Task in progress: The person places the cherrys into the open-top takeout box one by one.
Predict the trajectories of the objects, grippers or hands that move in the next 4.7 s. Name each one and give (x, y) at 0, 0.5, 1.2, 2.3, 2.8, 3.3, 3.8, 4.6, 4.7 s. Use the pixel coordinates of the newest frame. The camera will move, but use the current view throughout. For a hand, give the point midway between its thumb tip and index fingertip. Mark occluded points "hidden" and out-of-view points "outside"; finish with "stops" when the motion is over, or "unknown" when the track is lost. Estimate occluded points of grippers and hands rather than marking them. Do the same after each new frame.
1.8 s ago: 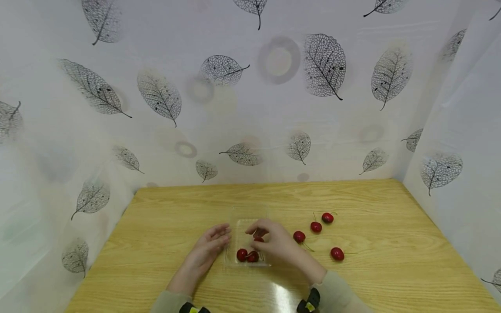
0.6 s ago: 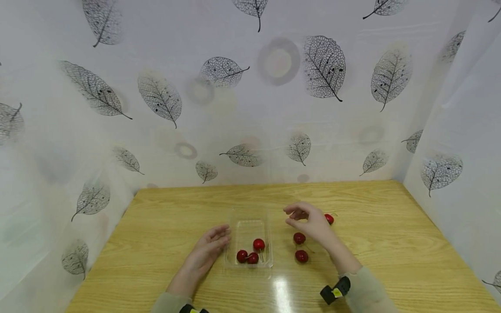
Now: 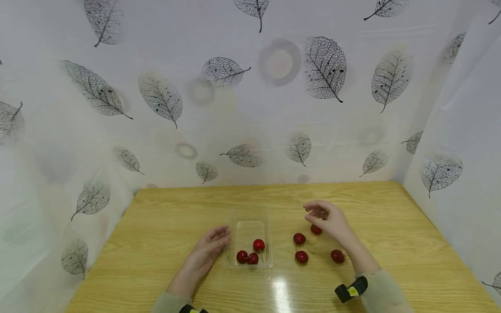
right hand: (305, 211) (319, 211) (330, 213) (329, 219) (327, 220) (327, 220) (329, 219) (322, 215) (321, 215)

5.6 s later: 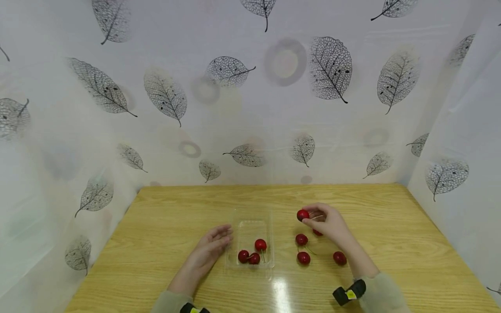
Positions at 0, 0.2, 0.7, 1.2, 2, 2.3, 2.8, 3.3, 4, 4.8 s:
red cherry: (303, 216) (299, 216) (286, 220) (275, 228) (258, 236) (255, 239) (252, 241) (252, 245) stops
right hand: (303, 215) (299, 216) (286, 220) (274, 228) (258, 237) (254, 240) (253, 242) (252, 245) (252, 244) (254, 239)

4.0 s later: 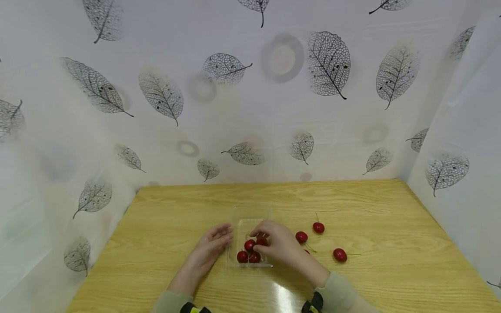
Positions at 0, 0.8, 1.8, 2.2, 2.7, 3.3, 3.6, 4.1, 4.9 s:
right hand: (251, 243) (253, 238) (276, 230) (287, 228) (304, 228) (324, 232) (332, 236) (336, 239) (335, 251)

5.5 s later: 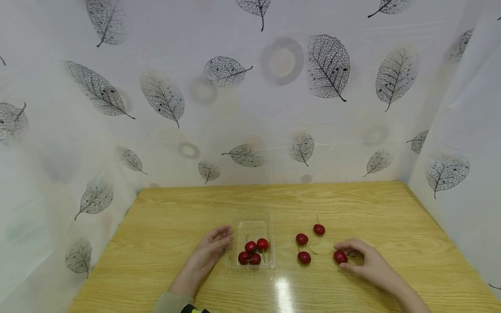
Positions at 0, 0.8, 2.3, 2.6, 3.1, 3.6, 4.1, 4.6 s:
red cherry: (341, 256) (340, 255) (303, 229) (296, 229) (280, 228) (268, 233) (258, 236) (251, 239)
right hand: (336, 257) (335, 254) (299, 230) (293, 229) (277, 229) (265, 234) (255, 237) (248, 239)

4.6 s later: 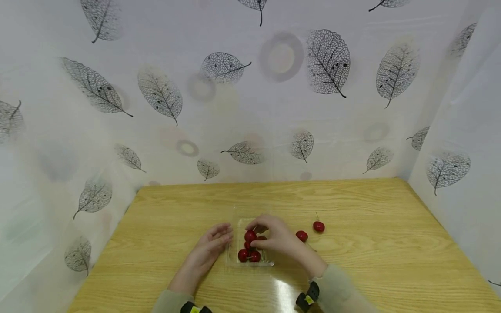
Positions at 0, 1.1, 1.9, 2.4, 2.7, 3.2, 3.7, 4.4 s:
red cherry: (250, 237) (245, 241) (239, 245) stops
right hand: (248, 237) (243, 242) (244, 238) (247, 233) (254, 226) (270, 219) (288, 215) (310, 213)

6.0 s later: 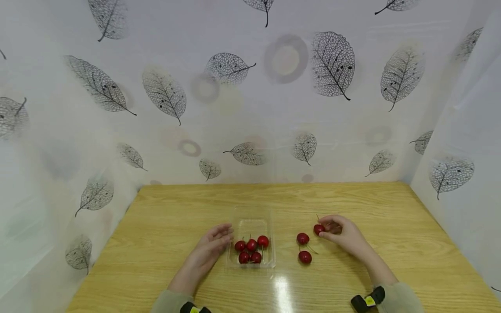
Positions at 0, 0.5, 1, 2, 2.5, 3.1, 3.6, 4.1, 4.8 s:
red cherry: (319, 230) (319, 229) (320, 229) (307, 223) (297, 221) (285, 220) (277, 222) (269, 224) (258, 229)
right hand: (319, 229) (318, 231) (319, 229) (306, 223) (295, 221) (284, 220) (277, 222) (267, 225) (256, 230)

